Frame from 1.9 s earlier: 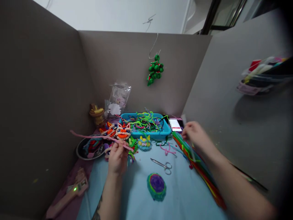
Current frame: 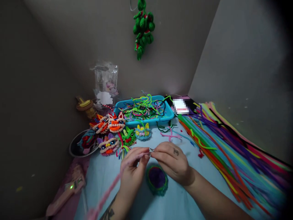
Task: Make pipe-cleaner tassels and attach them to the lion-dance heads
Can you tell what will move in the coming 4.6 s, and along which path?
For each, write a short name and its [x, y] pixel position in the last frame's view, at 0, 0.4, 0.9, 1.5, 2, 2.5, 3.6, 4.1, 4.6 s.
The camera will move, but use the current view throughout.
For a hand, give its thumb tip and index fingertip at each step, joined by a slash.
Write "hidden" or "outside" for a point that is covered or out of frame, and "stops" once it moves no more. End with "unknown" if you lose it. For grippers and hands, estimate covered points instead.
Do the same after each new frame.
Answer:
long pink pipe cleaner: [117, 178] [132, 180] [110, 173] [111, 171] [103, 167] [128, 188] [112, 176] [109, 170] [107, 171]
left hand: [147, 156]/[148, 151] [148, 157]/[151, 153] [145, 154]/[146, 152] [145, 152]/[144, 151] [145, 151]/[145, 150] [148, 154]/[150, 153] [148, 153]/[147, 155] [147, 152]/[146, 154] [148, 154]/[148, 157]
right hand: [158, 156]/[150, 157] [153, 152]/[150, 154] [154, 154]/[150, 154] [155, 157]/[151, 155] [154, 155]/[149, 152] [152, 153]/[148, 156] [152, 151]/[152, 156] [151, 150]/[152, 157] [151, 152]/[154, 165]

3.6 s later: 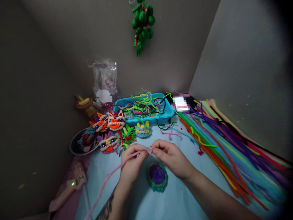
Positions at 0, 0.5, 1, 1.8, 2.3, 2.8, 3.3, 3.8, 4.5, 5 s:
long pink pipe cleaner: [112, 174] [109, 167] [107, 169] [102, 159] [105, 160] [110, 159] [122, 186] [129, 204] [112, 194] [122, 162]
translucent glue stick: [155, 152] [155, 152] [155, 155] [153, 152] [155, 150] [153, 157] [155, 164] [157, 173] hidden hidden
left hand: [148, 151]/[147, 153] [147, 150]/[146, 151] [148, 152]/[148, 155] [143, 150]/[137, 145] [144, 151]/[142, 151] [147, 153]/[143, 155] [149, 166]/[146, 172] [157, 176]/[153, 185] [150, 165]/[144, 174] [146, 152]/[145, 154]
right hand: [152, 149]/[152, 153] [151, 148]/[152, 154] [151, 150]/[153, 162] [150, 154]/[150, 152] [155, 150]/[153, 151] [151, 153]/[153, 162] [151, 166]/[149, 166] [159, 171]/[156, 171] [156, 172]/[149, 165] [153, 153]/[154, 160]

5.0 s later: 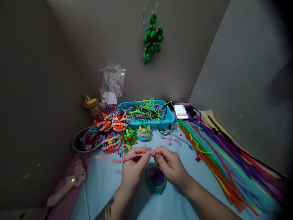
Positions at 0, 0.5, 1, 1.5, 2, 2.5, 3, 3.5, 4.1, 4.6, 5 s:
long pink pipe cleaner: [126, 159] [132, 157] [130, 155] [130, 156] [149, 174] [144, 168] [144, 167] [140, 162] [161, 128] [172, 139] [172, 139]
translucent glue stick: hidden [169, 193] [170, 189] [170, 186] [187, 191] [179, 177] [177, 179] [174, 176] [193, 162] [190, 162] [190, 162]
short mint-green pipe cleaner: hidden hidden hidden hidden hidden hidden hidden hidden [195, 134] [177, 138] [142, 143]
left hand: [149, 152]/[148, 154] [149, 157]/[144, 160] [146, 151]/[144, 154] [148, 153]/[141, 157] [177, 192]/[169, 188] [169, 180]/[160, 177] [168, 179]/[159, 175] [162, 169]/[155, 167] [185, 131]/[179, 132] [176, 140]/[166, 132] [141, 143]/[140, 145]
right hand: [156, 154]/[156, 161] [152, 158]/[153, 171] [153, 153]/[153, 157] [151, 153]/[150, 166] [175, 185]/[174, 190] [176, 126]/[174, 125] [173, 129]/[175, 123] [199, 135]/[193, 131] [205, 142]/[205, 138] [190, 146]/[188, 143] [148, 149]/[145, 148]

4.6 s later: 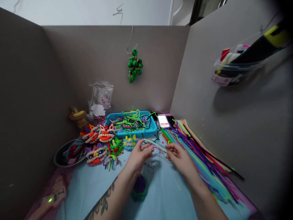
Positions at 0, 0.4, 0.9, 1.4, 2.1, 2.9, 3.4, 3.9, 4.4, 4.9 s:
short mint-green pipe cleaner: [157, 145] [126, 152] [113, 150] [117, 147] [112, 152] hidden hidden [106, 142] [107, 145] [107, 146]
orange and cream lion-dance head: [107, 134] [107, 134] [107, 134] [107, 134] [107, 134] [106, 131] [106, 130] [103, 130] [101, 132] [101, 132]
multicolored pipe-cleaner tassel: [111, 161] [111, 161] [111, 161] [111, 161] [112, 159] [111, 155] stops
left hand: [154, 147]/[148, 141] [124, 152]/[124, 153] [101, 156]/[106, 154] [101, 157]/[107, 152] [107, 161]/[111, 159] [108, 154]/[107, 153] [108, 151]/[105, 152] stops
right hand: [167, 151]/[166, 149] [131, 157]/[129, 157] [122, 152]/[121, 155] [123, 151]/[123, 153] [119, 159]/[115, 159] [103, 137]/[104, 141] [104, 142]/[106, 144] [107, 136]/[100, 137] [106, 139]/[105, 141] [109, 139]/[104, 143]

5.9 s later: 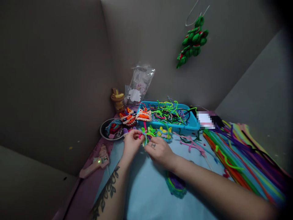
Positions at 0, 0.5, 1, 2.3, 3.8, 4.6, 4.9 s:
right hand: [148, 147]/[148, 153] [156, 133]/[154, 132] [150, 143]/[148, 139] [150, 131]/[149, 133] [148, 147]/[146, 148] [151, 140]/[152, 129] [149, 142]/[146, 141]

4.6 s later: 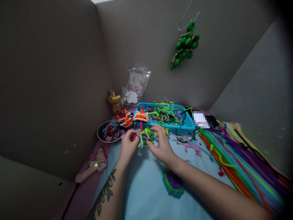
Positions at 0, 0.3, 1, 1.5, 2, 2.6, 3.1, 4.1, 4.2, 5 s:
orange and cream lion-dance head: [141, 116] [141, 116] [141, 116] [141, 116] [141, 116] [141, 116] [141, 116] [145, 120] stops
left hand: [139, 137]/[138, 134] [140, 138]/[141, 135] [142, 138]/[142, 138] [144, 139]/[142, 135] [143, 139]/[143, 137] [143, 138]/[142, 137] [142, 135]/[140, 135] [145, 139]/[142, 143] [145, 140]/[143, 143] [141, 141]/[143, 140]
right hand: [148, 142]/[149, 131] [146, 143]/[143, 143] [149, 138]/[146, 138] [149, 143]/[144, 141] [150, 144]/[147, 143] [147, 151]/[142, 146] [143, 147]/[146, 142] [149, 136]/[148, 138] [149, 136]/[149, 138] [148, 141]/[146, 143]

